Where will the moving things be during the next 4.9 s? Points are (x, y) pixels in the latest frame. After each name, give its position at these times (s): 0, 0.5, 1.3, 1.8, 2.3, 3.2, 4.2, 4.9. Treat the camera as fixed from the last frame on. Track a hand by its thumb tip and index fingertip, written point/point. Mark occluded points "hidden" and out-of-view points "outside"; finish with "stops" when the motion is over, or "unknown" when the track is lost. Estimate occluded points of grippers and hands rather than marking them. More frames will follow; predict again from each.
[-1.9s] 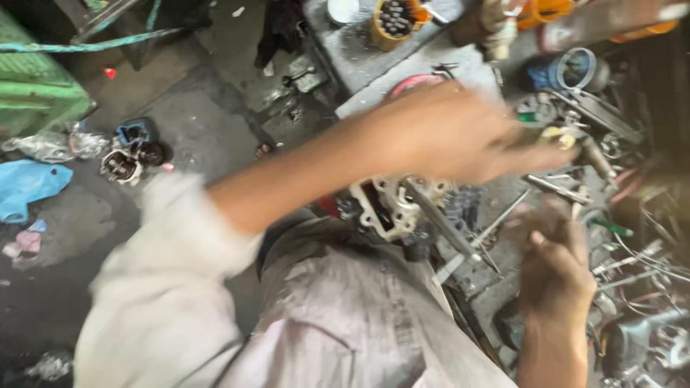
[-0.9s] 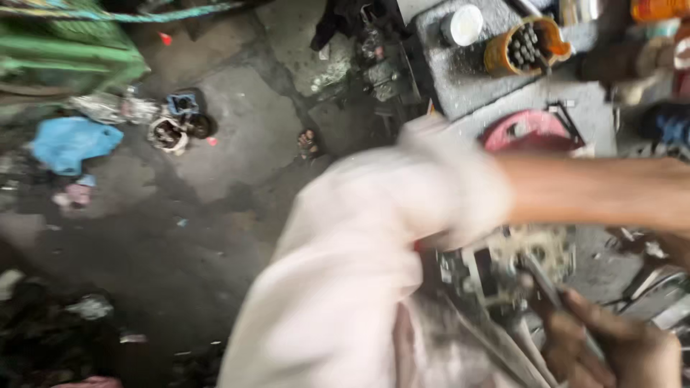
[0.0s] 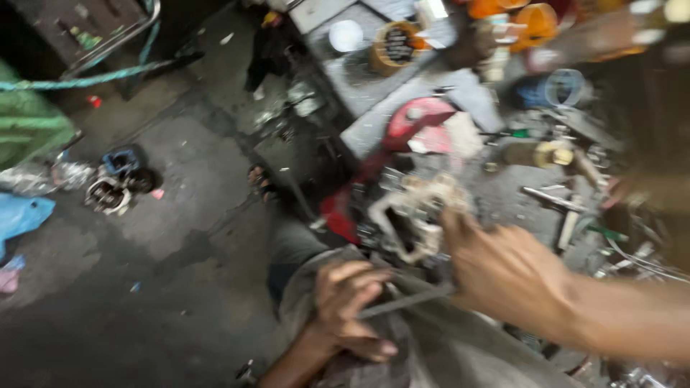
metal T-handle tool: (450, 275) (477, 263) (438, 279) (479, 249) (448, 234) (467, 249) (479, 238) (448, 224)
left hand: (403, 352)/(380, 283) (542, 257)/(516, 230) (406, 328)/(392, 299) (556, 238)/(532, 220) (449, 293)/(419, 293) (540, 233)/(511, 215) (433, 290)/(455, 276) (484, 267)/(446, 259)
right hand: (468, 273)/(459, 205) (485, 255)/(448, 232) (468, 263)/(459, 208) (481, 246)/(466, 217) (552, 280)/(537, 232) (491, 249)/(447, 231) (483, 268)/(465, 230) (546, 252)/(566, 200)

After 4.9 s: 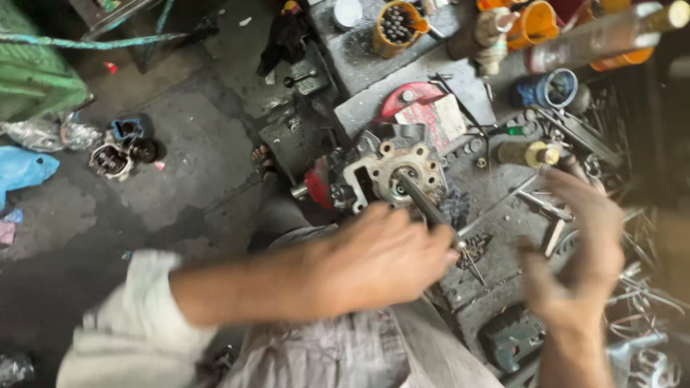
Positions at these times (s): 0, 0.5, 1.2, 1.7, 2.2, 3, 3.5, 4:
metal T-handle tool: (427, 208) (447, 284) (446, 233) (414, 263) (446, 247) (405, 254) (451, 242) (424, 213)
left hand: (457, 255)/(421, 245) (384, 314)/(376, 246) (521, 212)/(438, 197) (376, 300)/(366, 257) (490, 264)/(481, 241) (366, 291)/(362, 251) (535, 244)/(522, 233) (456, 261)/(407, 256)
right hand: (521, 242)/(546, 188) (464, 262)/(462, 202) (527, 246)/(542, 206) (440, 255)/(440, 196) (448, 251)/(429, 230) (427, 243)/(436, 203) (447, 234)/(425, 239) (527, 230)/(537, 185)

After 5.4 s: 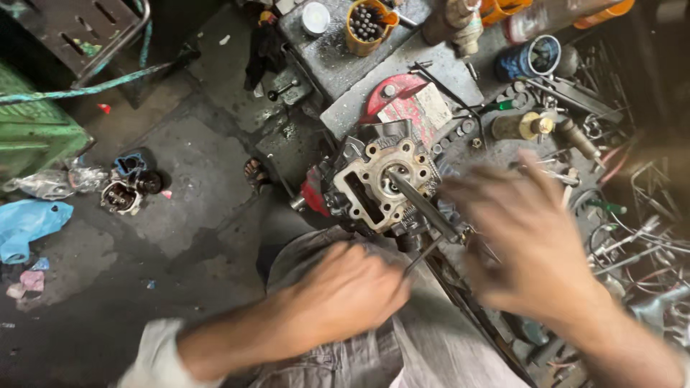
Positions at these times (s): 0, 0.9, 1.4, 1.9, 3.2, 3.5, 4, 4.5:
metal T-handle tool: (425, 208) (440, 214) (419, 237) (464, 219) (459, 217) (444, 213) (413, 211) (459, 222)
left hand: (414, 283)/(384, 284) (534, 184)/(490, 160) (383, 276)/(366, 284) (508, 217)/(523, 180) (533, 232)/(524, 183) (550, 204)/(500, 175) (389, 285)/(383, 265) unknown
right hand: (488, 236)/(473, 180) (483, 221)/(456, 200) (445, 230)/(421, 162) (471, 228)/(462, 217) (446, 241)/(448, 201) (488, 219)/(453, 202) (447, 223)/(426, 180) (469, 239)/(450, 220)

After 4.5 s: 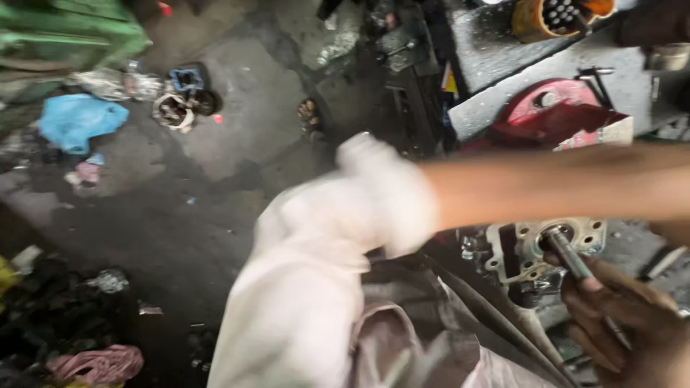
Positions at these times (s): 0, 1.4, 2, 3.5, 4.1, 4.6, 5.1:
metal T-handle tool: (584, 280) (581, 273) (533, 292) (543, 319) (559, 269) (526, 299) (576, 284)
right hand: (596, 309)/(567, 269) (607, 268)/(546, 252) (582, 281)/(575, 223) (574, 296)/(583, 235) (640, 307)/(617, 264) (561, 289)/(575, 236) (593, 287)/(553, 258)

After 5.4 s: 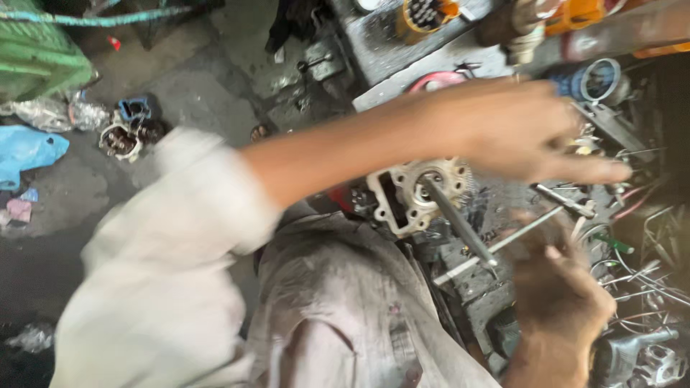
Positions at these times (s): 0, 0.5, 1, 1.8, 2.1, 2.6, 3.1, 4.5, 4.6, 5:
metal T-handle tool: (459, 223) (430, 268) (478, 247) (446, 265) (451, 248) (458, 221) (536, 245) (562, 219) stops
dark blue-grey rag: (481, 205) (481, 205) (481, 205) (481, 205) (481, 205) (481, 205) (481, 205) (535, 250) (502, 228) (451, 204)
left hand: (577, 215)/(498, 186) (372, 291)/(372, 244) (570, 248)/(531, 221) (373, 320)/(376, 242) (533, 250)/(566, 221) (577, 205)/(581, 184) (265, 116)/(263, 108) (278, 170)/(267, 158) (283, 154)/(272, 140) (267, 124)/(260, 111)
right hand: (534, 250)/(534, 213) (455, 260)/(470, 199) (503, 242)/(464, 213) (452, 277)/(462, 185) (459, 234)/(461, 216) (489, 275)/(470, 251) (512, 251)/(507, 250) (529, 256)/(542, 225) (489, 239)/(510, 210) (460, 234)/(449, 188)

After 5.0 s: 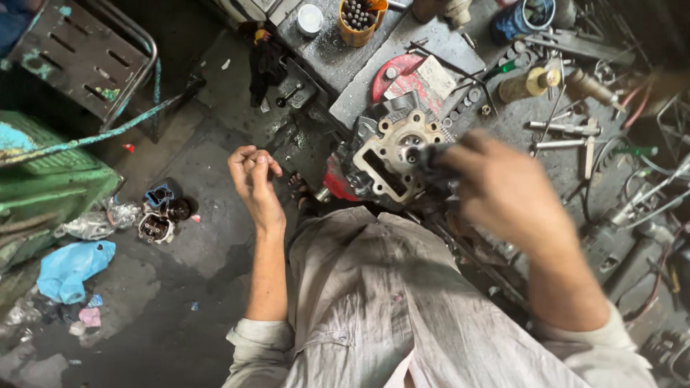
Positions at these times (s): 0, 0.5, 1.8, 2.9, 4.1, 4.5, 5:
metal T-handle tool: (557, 144) (557, 144) (572, 148) (486, 266) (518, 300) (488, 229) (523, 326)
dark blue-grey rag: (440, 162) (528, 189) (630, 254) (505, 261) (513, 285) (510, 227) (518, 323)
left hand: (261, 157)/(253, 149) (256, 138)/(253, 124) (552, 152)/(556, 139) (512, 271)/(506, 254) (562, 314)/(554, 294) (494, 226)/(487, 219) (555, 351)/(566, 332)
right hand: (454, 182)/(428, 146) (555, 176)/(523, 171) (582, 258)/(603, 247) (485, 259)/(488, 250) (489, 282)/(491, 278) (486, 228)/(494, 219) (478, 298)/(464, 286)

